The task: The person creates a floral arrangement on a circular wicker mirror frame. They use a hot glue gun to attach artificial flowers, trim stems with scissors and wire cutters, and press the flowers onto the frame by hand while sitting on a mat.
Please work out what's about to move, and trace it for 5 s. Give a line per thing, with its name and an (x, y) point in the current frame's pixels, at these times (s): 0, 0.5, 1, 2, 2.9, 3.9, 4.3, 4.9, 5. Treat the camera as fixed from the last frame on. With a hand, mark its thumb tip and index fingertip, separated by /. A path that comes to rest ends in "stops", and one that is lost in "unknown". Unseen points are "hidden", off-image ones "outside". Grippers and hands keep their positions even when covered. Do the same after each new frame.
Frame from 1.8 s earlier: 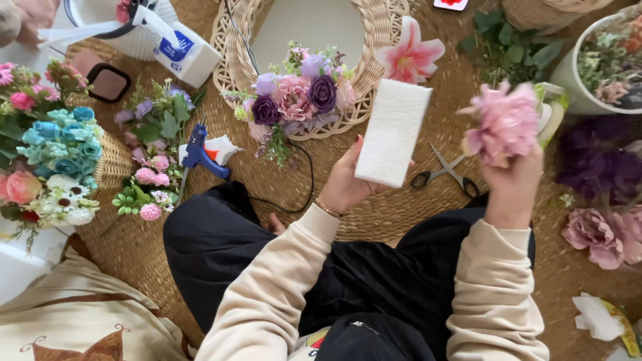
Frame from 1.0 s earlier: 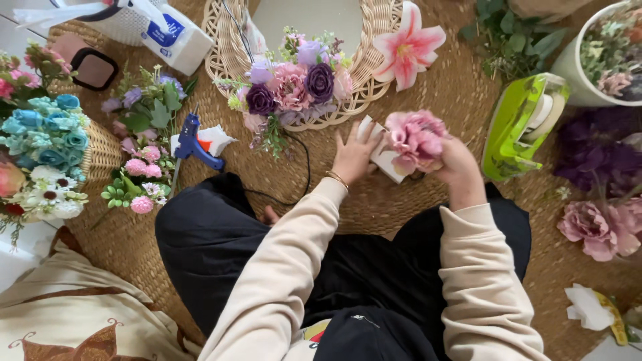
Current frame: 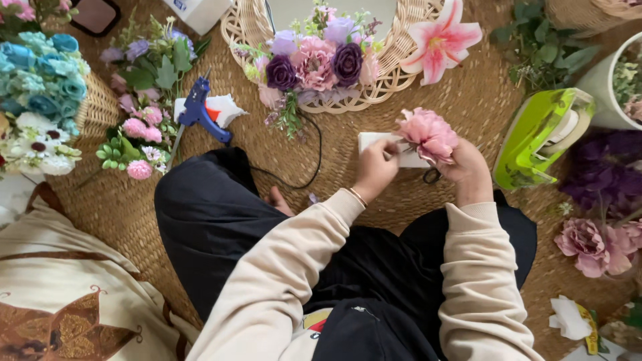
white foam block: (391, 149) (391, 149) (391, 149) (391, 149) (391, 149) (391, 149) (391, 149) (384, 136) (402, 131)
pink peony flower head: (427, 135) (410, 144) (408, 147) (412, 143) (417, 136) (417, 139) (405, 146) (410, 146) (423, 144)
left hand: (400, 151)/(398, 151) (419, 150)/(410, 138) (401, 170)/(399, 141) (410, 147)/(401, 132) (408, 129)/(403, 123) (406, 133)/(401, 125) (395, 145)/(390, 136) (390, 138)/(383, 139) (404, 142)/(397, 134)
right hand: (426, 134)/(436, 140) (415, 151)/(425, 126) (405, 151)/(412, 148) (408, 148)/(421, 137) (416, 132)/(425, 125) (407, 138)/(419, 127) (408, 144)/(415, 131) (413, 144)/(425, 129) (429, 145)/(444, 132)

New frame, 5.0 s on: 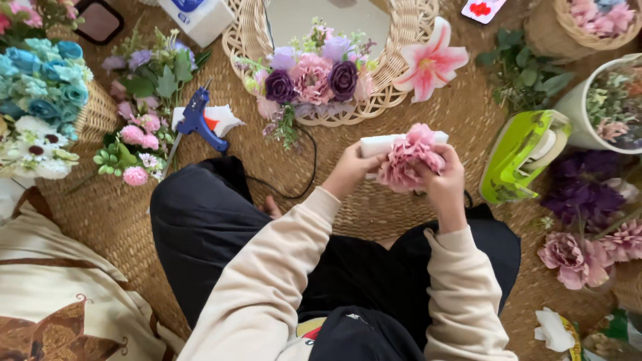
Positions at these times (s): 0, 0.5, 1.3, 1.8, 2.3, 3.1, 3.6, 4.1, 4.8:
white foam block: (391, 144) (433, 143) (475, 163) (550, 248) (484, 223) (412, 210) (385, 169) (377, 153) (360, 160)
pink peony flower head: (411, 158) (421, 159) (435, 173) (424, 158) (416, 172) (408, 243) (397, 196) (389, 178) (439, 150)
left hand: (393, 156)/(387, 148) (393, 156)/(385, 139) (399, 176)/(387, 134) (415, 233)/(436, 227) (409, 235)/(431, 222) (355, 219)/(362, 194) (363, 194)/(347, 181) (363, 174)/(347, 168) (303, 185)/(300, 179)
right hand: (417, 160)/(431, 148) (419, 160)/(446, 142) (422, 187)/(434, 173) (496, 194)/(479, 163) (455, 209)/(473, 189) (451, 203)/(471, 160) (375, 210)/(398, 168) (402, 186)/(405, 179) (411, 163)/(432, 148)

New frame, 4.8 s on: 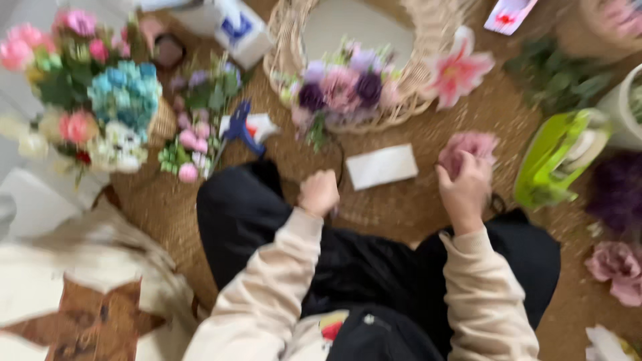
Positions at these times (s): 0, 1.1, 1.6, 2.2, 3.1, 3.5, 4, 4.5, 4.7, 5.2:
black-handled scissors: (496, 201) (451, 188) (464, 187) (550, 180) (578, 104) (577, 109) (511, 142) (510, 151) stops
small lilac flower: hidden hidden (396, 178) (493, 78) hidden hidden (486, 142) (337, 221) (289, 204) (273, 201)
left hand: (332, 190)/(331, 185) (356, 189)/(361, 191) (395, 170)/(404, 161) (485, 72)/(485, 67) (544, 76)/(548, 76) (567, 78)/(576, 81) (474, 148)/(494, 132) (334, 216)/(341, 212) (285, 199)/(286, 194) (274, 198)/(274, 197)
right hand: (439, 169)/(460, 154) (458, 189)/(472, 182) (453, 191)/(462, 189) (480, 186)/(484, 164) (527, 118)/(530, 109) (541, 112)/(540, 111) (491, 150)/(504, 152) (384, 187)/(384, 175) (305, 180)/(307, 166) (256, 155)/(261, 128)

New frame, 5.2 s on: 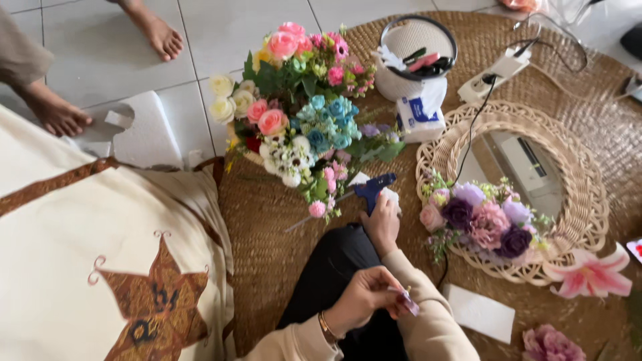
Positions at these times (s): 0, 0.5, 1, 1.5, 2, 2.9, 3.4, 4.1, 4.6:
small lilac flower: (409, 303) (419, 314) (419, 319) (423, 321) (513, 338) outside outside outside outside
blue hot glue gun: (372, 190) (385, 189) (483, 194) (572, 311) outside outside outside outside outside
left hand: (402, 295)/(399, 291) (404, 311)/(413, 303) (411, 312)/(418, 309) (415, 318)/(424, 315) (503, 325)/(499, 326) outside outside outside outside
right hand: (361, 213)/(381, 195) (380, 209)/(393, 200) (477, 213)/(465, 220) (531, 347)/(530, 327) outside outside outside outside outside

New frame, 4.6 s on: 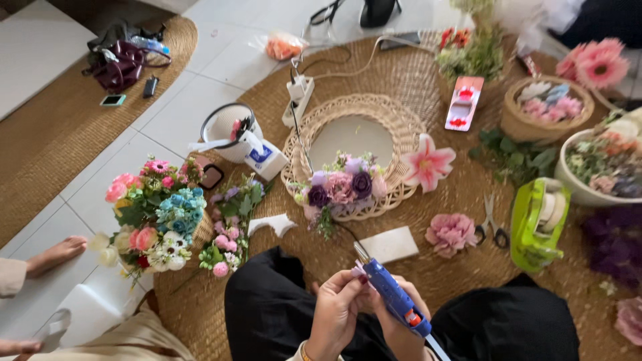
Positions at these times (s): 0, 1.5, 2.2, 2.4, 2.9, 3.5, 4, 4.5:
small lilac flower: (360, 272) (341, 250) (341, 250) (341, 251) (337, 245) (332, 245) (330, 250) (330, 252)
blue hot glue gun: (394, 297) (403, 295) (408, 296) (411, 297) (406, 299) (405, 298) (405, 301) (405, 304)
left hand: (361, 279)/(362, 275) (344, 262)/(341, 259) (346, 264)/(342, 259) (346, 265)/(342, 262) (338, 261)/(336, 256) (339, 255)/(338, 261) (339, 262)/(337, 267) (339, 263)/(339, 270)
right hand: (375, 292)/(383, 288) (378, 296)/(388, 297) (384, 296)/(404, 311) (387, 298)/(404, 307) (383, 298)/(403, 316) (382, 296)/(395, 307) (380, 302)/(393, 310) (383, 303)/(389, 301)

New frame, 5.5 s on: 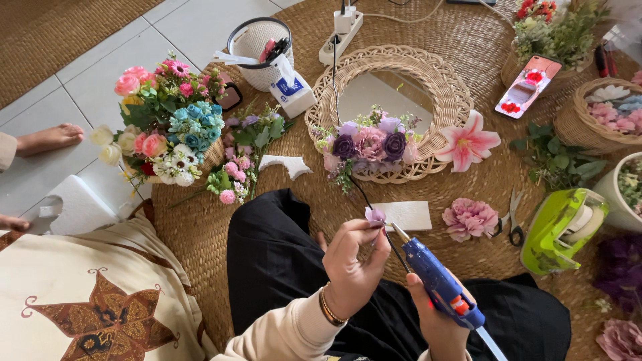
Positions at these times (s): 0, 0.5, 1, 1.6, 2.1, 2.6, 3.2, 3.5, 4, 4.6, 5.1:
small lilac flower: (374, 216) (373, 214) (371, 212) (372, 212) (374, 210) (377, 219) (385, 225) (386, 225) (386, 226) (384, 227) (391, 228)
right hand: (410, 277)/(423, 274) (414, 277)/(422, 298) (413, 279)/(425, 292) (409, 275)/(423, 297) (410, 274)/(423, 296) (411, 274)/(424, 297) (415, 278)/(420, 281) (413, 278)/(424, 270) (412, 277)/(420, 273) (414, 277)/(423, 286) (411, 277)/(421, 267)

